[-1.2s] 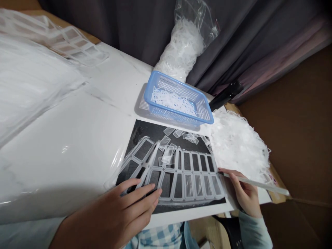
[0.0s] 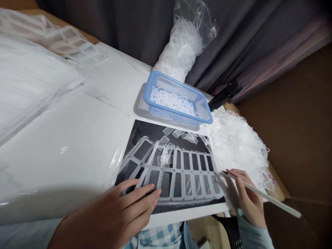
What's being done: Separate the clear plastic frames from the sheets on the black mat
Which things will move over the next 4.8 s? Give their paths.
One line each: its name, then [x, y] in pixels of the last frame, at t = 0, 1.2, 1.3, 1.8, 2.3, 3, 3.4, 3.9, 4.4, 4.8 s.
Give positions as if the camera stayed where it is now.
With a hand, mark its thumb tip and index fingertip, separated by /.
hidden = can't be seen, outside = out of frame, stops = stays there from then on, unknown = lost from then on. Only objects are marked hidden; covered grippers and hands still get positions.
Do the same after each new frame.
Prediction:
long white craft tool: [262, 194] [254, 190] [254, 191] [257, 196] [295, 194] [238, 229] [231, 232] [246, 219] [232, 231] [228, 234]
left hand: [143, 235]/[157, 208] [142, 237]/[156, 209] [143, 236]/[156, 209] [144, 233]/[155, 210] [144, 228]/[158, 210] [143, 222]/[156, 210] [141, 221]/[155, 211] [144, 222]/[154, 213] stops
right hand: [237, 178]/[226, 172] [230, 176]/[220, 170] [229, 178]/[220, 171] [233, 174]/[226, 166] [268, 170]/[264, 162] [201, 209]/[191, 205] [198, 210]/[190, 204] [223, 196]/[217, 184] [201, 208]/[193, 202] [199, 211]/[191, 207]

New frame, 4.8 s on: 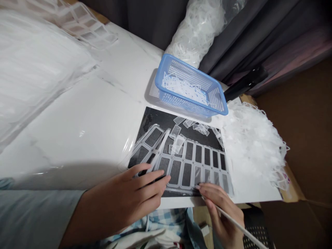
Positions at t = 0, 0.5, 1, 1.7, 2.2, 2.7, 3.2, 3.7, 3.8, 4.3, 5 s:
long white craft tool: [236, 224] [223, 225] [253, 218] [259, 215] [237, 227] [252, 217] [253, 223] [245, 215] [244, 215] [246, 220] [216, 224]
left hand: [155, 203]/[162, 196] [156, 203]/[161, 197] [157, 204]/[162, 197] [152, 199]/[161, 196] [153, 201]/[161, 196] [152, 201]/[161, 196] [151, 201]/[167, 195] [151, 200]/[173, 191] stops
right hand: [206, 200]/[199, 195] [202, 194]/[195, 184] [230, 183]/[227, 173] [221, 191]/[212, 192] [215, 198]/[208, 188] [229, 189]/[221, 177] [223, 199]/[213, 193] [205, 195]/[197, 190] [204, 195]/[195, 190] [203, 196]/[195, 191] [196, 192]/[189, 185]

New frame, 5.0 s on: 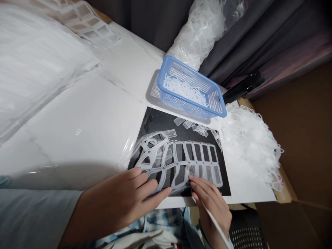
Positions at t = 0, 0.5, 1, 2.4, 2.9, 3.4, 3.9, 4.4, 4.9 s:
long white craft tool: [214, 223] [271, 204] [248, 218] [218, 227] [275, 214] [251, 222] [250, 226] [229, 230] [281, 213]
clear plastic frame sheet: [176, 164] [175, 166] [175, 166] [174, 166] [174, 170] [173, 169] [174, 170] [173, 167] [176, 173]
left hand: [150, 198]/[172, 191] [149, 200]/[172, 190] [150, 198]/[166, 191] [150, 199]/[163, 193] [150, 198]/[162, 193] stops
right hand: [194, 192]/[188, 185] [244, 176]/[241, 169] [211, 196]/[202, 195] [199, 196]/[196, 186] [251, 186]/[247, 177] [214, 201]/[205, 196] [212, 203]/[204, 198] [205, 202]/[199, 193] [257, 186]/[252, 178]

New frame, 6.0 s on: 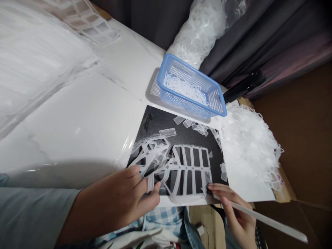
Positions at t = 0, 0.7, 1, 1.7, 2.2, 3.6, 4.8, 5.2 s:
long white craft tool: [258, 216] [266, 212] [284, 209] [257, 177] [298, 193] [246, 148] [186, 153] [179, 158]
clear plastic frame sheet: [172, 167] [174, 170] [173, 167] [175, 162] [196, 162] [190, 162] stops
left hand: [146, 195]/[157, 190] [146, 196]/[155, 192] [144, 195]/[155, 190] [148, 201]/[169, 189] [128, 195]/[175, 181] [170, 137]/[173, 122] [150, 187]/[155, 167] [151, 188]/[156, 167]
right hand: [222, 196]/[212, 195] [244, 185]/[239, 175] [259, 183]/[251, 175] [233, 169]/[223, 169] [273, 173]/[262, 169] [232, 140]/[222, 136] [166, 160]/[160, 160] [163, 162]/[155, 163]

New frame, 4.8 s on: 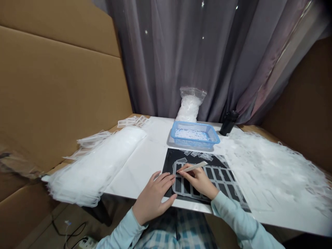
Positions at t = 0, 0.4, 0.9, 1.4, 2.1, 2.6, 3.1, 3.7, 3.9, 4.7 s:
long white craft tool: [192, 167] [190, 172] [187, 177] [187, 160] [192, 170] [194, 182] [226, 144] [230, 139] [222, 140] [198, 162]
small clear plastic frame: hidden hidden hidden hidden hidden hidden hidden [210, 142] [202, 145] [189, 156]
left hand: [175, 195]/[178, 183] [176, 195]/[178, 182] [176, 195]/[178, 184] [177, 195]/[178, 182] [178, 196]/[179, 178] [176, 195]/[177, 180] [176, 193]/[178, 179] [174, 193]/[177, 178] [174, 193]/[177, 178] [184, 207]/[187, 181]
right hand: [180, 171]/[178, 175] [180, 175]/[176, 177] [180, 176]/[176, 181] [177, 169]/[180, 174] [182, 174]/[179, 177] [182, 177]/[176, 178] [210, 138]/[207, 136] [215, 135]/[215, 137] [209, 138]/[207, 139] [188, 169]/[187, 173]

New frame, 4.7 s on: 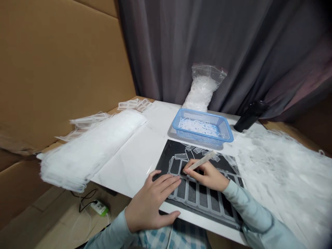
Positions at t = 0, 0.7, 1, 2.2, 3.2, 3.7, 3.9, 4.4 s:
long white craft tool: [199, 163] [198, 192] [238, 153] [206, 164] [240, 168] [253, 160] [225, 159] [215, 166]
left hand: [175, 211]/[183, 182] [184, 211]/[183, 186] [184, 208]/[182, 185] [193, 214]/[194, 187] [191, 211]/[193, 188] [193, 211]/[193, 187] [192, 211]/[193, 187] [203, 213]/[203, 187]
right hand: [185, 170]/[184, 174] [190, 172]/[182, 170] [218, 144]/[214, 140] [193, 172]/[194, 177] [221, 153]/[215, 149] [224, 152]/[221, 150] [207, 162]/[205, 165] [202, 174]/[204, 179]

